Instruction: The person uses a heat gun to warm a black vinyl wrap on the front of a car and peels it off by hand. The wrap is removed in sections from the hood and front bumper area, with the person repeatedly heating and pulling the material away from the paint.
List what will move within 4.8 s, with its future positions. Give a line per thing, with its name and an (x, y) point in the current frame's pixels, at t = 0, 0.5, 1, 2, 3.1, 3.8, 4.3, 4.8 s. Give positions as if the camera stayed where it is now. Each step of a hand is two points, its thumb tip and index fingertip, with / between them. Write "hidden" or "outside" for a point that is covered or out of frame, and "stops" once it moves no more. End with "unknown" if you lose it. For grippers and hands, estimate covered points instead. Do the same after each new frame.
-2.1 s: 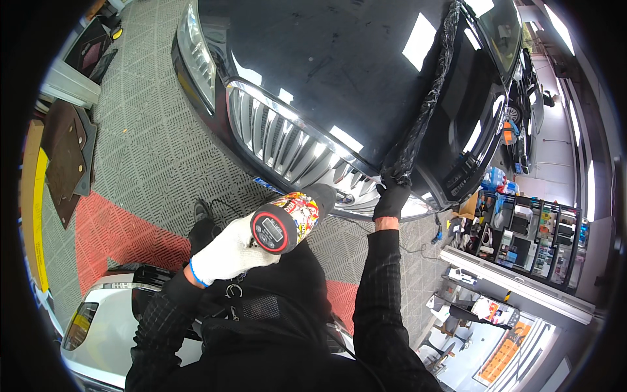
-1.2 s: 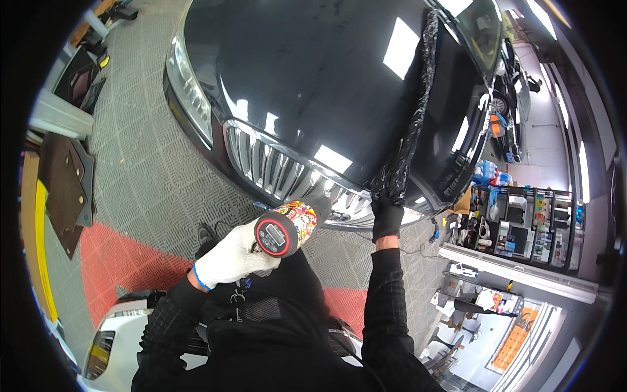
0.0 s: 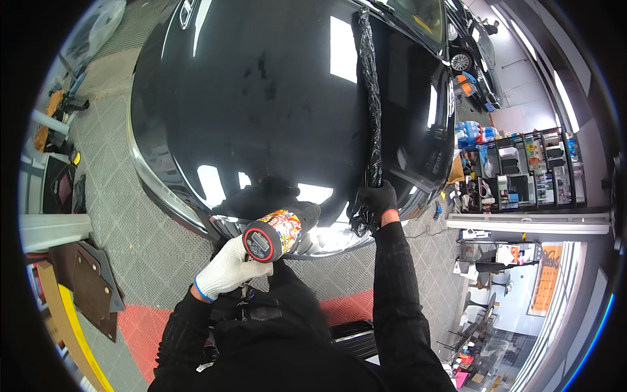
sticker-covered heat gun: (280, 230) (288, 216) (299, 211) (292, 208) (291, 213) (275, 210) (273, 211) (269, 207)
left hand: (270, 269)/(272, 256) (274, 251)/(283, 241) (287, 247)/(290, 237) (284, 244)/(283, 238) (282, 247)/(282, 238) (269, 244)/(270, 242) (266, 246)/(268, 239) (257, 242)/(267, 231)
right hand: (362, 189)/(365, 188) (365, 188)/(367, 184) (364, 191)/(367, 186) (364, 192)/(366, 186) (357, 204)/(359, 204) (379, 193)/(389, 196) (369, 188)/(356, 193) (341, 188)/(372, 178)

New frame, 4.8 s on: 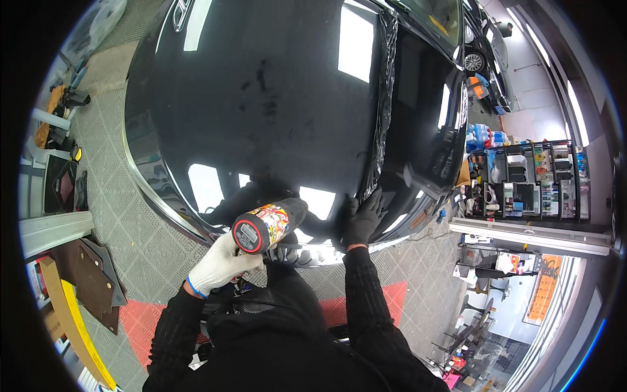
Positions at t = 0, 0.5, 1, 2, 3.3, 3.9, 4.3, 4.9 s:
sticker-covered heat gun: (269, 223) (270, 212) (255, 226) (246, 198) (260, 239) (260, 237) (261, 237) (259, 242)
black vinyl wrap: (383, 118) (378, 110) (384, 110) (375, 129) (383, 130) (384, 125) (381, 131) (385, 132)
left hand: (258, 259)/(268, 247) (264, 248)/(268, 229) (249, 256)/(252, 233) (224, 239)/(247, 218) (244, 279)/(261, 263) (244, 277)/(260, 257) (248, 275)/(261, 258) (243, 281)/(260, 264)
right hand: (346, 197)/(377, 188) (363, 101)/(394, 88) (386, 53)/(390, 53) (343, 217)/(371, 207) (355, 211)/(357, 204) (356, 217)/(357, 211) (354, 232)/(354, 227) (357, 230)/(356, 228)

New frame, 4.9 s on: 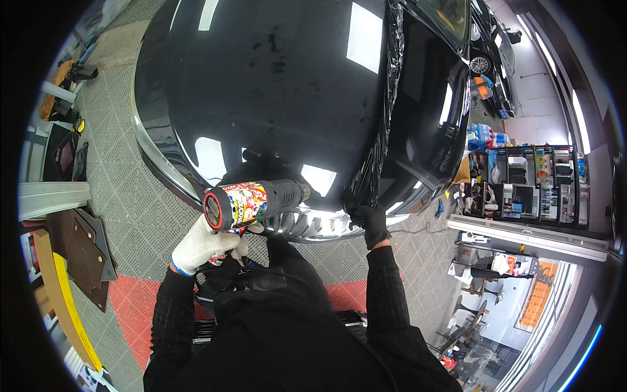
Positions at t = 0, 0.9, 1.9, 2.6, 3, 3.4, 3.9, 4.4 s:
sticker-covered heat gun: (255, 201) (255, 190) (257, 186) (256, 183) (253, 183) (251, 189) (253, 183) (249, 190)
black vinyl wrap: (388, 110) (390, 108) (396, 105) (395, 102) (396, 103) (397, 98) (393, 101) (393, 103)
left hand: (234, 241)/(253, 224) (235, 230)/(253, 212) (236, 227)/(255, 210) (234, 224)/(255, 205) (230, 224)/(251, 204) (232, 232)/(252, 213) (236, 225)/(254, 207) (229, 233)/(250, 213)
right hand: (356, 206)/(354, 204) (367, 182)/(370, 179) (377, 160)/(373, 158) (375, 168)/(369, 164) (367, 173)/(363, 172) (374, 166)/(365, 164) (364, 182)/(360, 182) (364, 186)/(359, 184)

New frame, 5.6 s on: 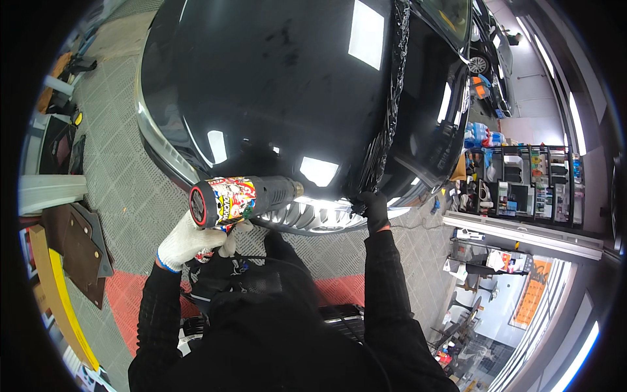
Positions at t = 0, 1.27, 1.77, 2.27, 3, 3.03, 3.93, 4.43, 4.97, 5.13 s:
sticker-covered heat gun: (243, 199) (245, 233) (250, 236) (249, 238) (280, 250) (281, 251) (284, 264) (282, 259) (279, 263) (278, 263)
black vinyl wrap: (392, 108) (392, 111) (392, 113) (394, 115) (401, 122) (402, 122) (406, 118) (409, 125) (403, 124) (405, 120)
left hand: (221, 240)/(242, 221) (225, 275)/(245, 254) (228, 276)/(247, 248) (231, 276)/(245, 249) (273, 287)/(267, 258) (274, 288)/(267, 258) (279, 296)/(274, 261) (275, 292)/(269, 256) stops
right hand: (360, 195)/(354, 195) (351, 204)/(360, 192) (349, 193)/(358, 182) (356, 196)/(365, 186) (364, 200)/(375, 190) (365, 200)/(376, 189) (367, 208)/(372, 200) (360, 201)/(369, 193) stops

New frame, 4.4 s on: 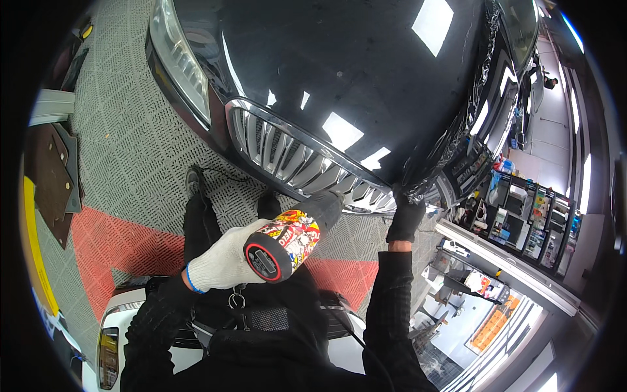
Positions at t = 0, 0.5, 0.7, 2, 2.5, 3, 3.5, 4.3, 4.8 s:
sticker-covered heat gun: (295, 236) (292, 241) (290, 242) (258, 214) (269, 124) (344, 62) (343, 31) (371, 12) (354, 16)
black vinyl wrap: (468, 122) (466, 120) (467, 117) (460, 117) (450, 97) (445, 81) (449, 88) (440, 92) (438, 102)
left hand: (277, 279)/(278, 228) (276, 284)/(275, 235) (277, 284)/(276, 235) (235, 261)/(246, 209) (217, 179)/(255, 147) (302, 96)/(331, 88) (292, 46)/(323, 57) (331, 14)/(352, 35) (310, 20)/(337, 38)
right hand: (392, 186)/(403, 181) (395, 186)/(401, 184) (391, 190)/(401, 183) (389, 194)/(391, 187) (369, 174)/(397, 167) (388, 137)/(422, 147) (420, 133)/(419, 144) (416, 128)/(416, 148) (408, 134)/(400, 144)

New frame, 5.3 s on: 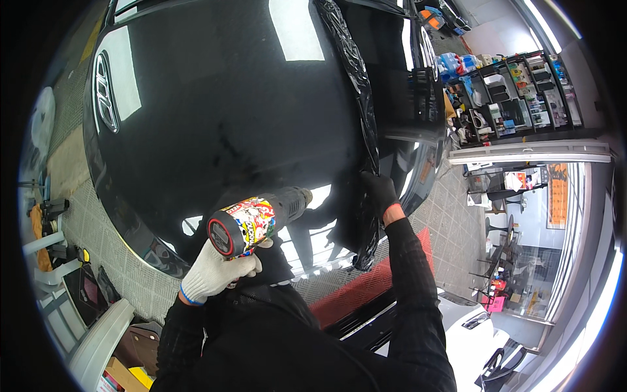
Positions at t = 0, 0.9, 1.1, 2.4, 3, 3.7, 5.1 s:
sticker-covered heat gun: (256, 220) (261, 219) (260, 217) (259, 212) (252, 202) stops
black vinyl wrap: (368, 120) (370, 122) (370, 121) (369, 113) (369, 103) (367, 100) (373, 119)
left hand: (249, 263)/(262, 243) (259, 261)/(267, 243) (259, 260)/(266, 239) (254, 256)/(265, 238) (250, 245)/(264, 228) (256, 244)/(266, 227) (255, 249)/(264, 228)
right hand: (361, 173)/(359, 179) (362, 174)/(358, 178) (364, 174)/(359, 180) (370, 148)/(387, 149) (362, 128)/(373, 138) (357, 127)/(365, 142) (366, 166)/(368, 162)

